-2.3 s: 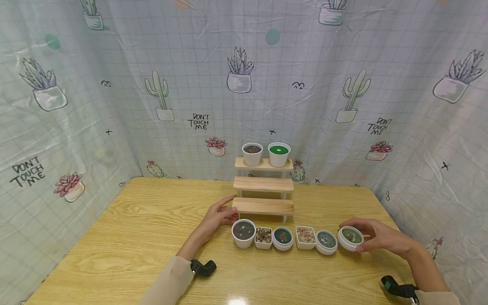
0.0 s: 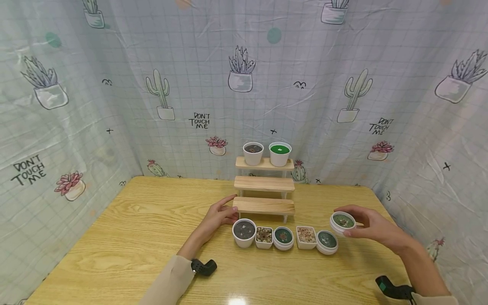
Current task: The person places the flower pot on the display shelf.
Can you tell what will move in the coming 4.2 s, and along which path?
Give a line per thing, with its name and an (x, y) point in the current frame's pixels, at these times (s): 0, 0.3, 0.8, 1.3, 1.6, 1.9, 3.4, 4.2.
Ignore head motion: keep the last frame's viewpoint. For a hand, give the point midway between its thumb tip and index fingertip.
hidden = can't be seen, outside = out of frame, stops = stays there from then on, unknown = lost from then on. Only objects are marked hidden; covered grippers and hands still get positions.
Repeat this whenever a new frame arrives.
round white pot with green filling: (343, 223) (340, 221) (333, 217) (329, 215) (320, 210) (314, 205) (285, 182) (269, 177)
right hand: (339, 221) (335, 219) (329, 215) (324, 212) (316, 208) (309, 203) (280, 182) (264, 176)

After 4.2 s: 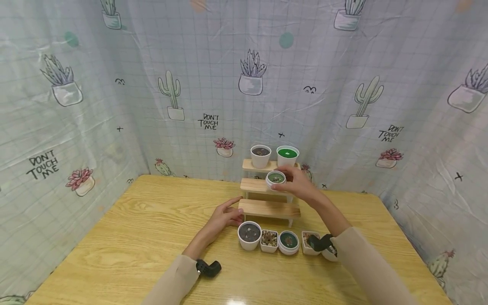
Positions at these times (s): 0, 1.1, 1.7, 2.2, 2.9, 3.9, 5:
round white pot with green filling: (276, 180) (260, 180) stops
right hand: (271, 179) (257, 178) (254, 180) (255, 180) (256, 181) (258, 182) (315, 214)

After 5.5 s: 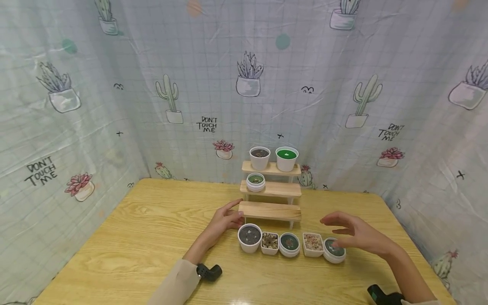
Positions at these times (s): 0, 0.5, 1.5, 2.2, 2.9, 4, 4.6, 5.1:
right hand: (327, 230) (332, 238) (334, 247) stops

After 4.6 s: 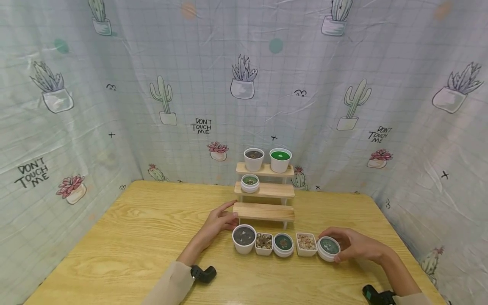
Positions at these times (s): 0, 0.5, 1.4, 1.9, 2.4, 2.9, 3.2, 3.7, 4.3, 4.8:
round white pot with blue-gray filling: (329, 248) (329, 248) (331, 242) (331, 239) (330, 234) (327, 229) (324, 227) (320, 225) (317, 216) (309, 209)
right hand: (325, 248) (327, 247) (329, 241) (329, 238) (327, 232) (323, 227) (320, 226) (317, 223) (313, 215) (305, 206)

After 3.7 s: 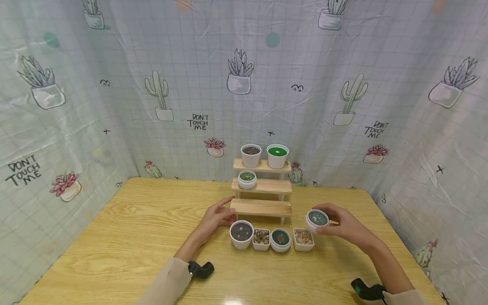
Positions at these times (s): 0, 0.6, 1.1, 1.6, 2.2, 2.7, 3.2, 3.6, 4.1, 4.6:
round white pot with blue-gray filling: (317, 220) (314, 212) (306, 205) (299, 197) (290, 182) (278, 179) (271, 181) (268, 179) stops
right hand: (314, 219) (310, 210) (302, 202) (296, 196) (286, 182) (276, 178) (269, 179) (267, 177) stops

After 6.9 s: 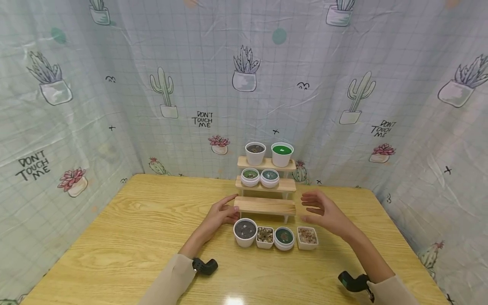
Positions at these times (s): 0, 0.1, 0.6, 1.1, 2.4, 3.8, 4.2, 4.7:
right hand: (301, 206) (302, 208) (305, 223) (307, 231) (305, 237) stops

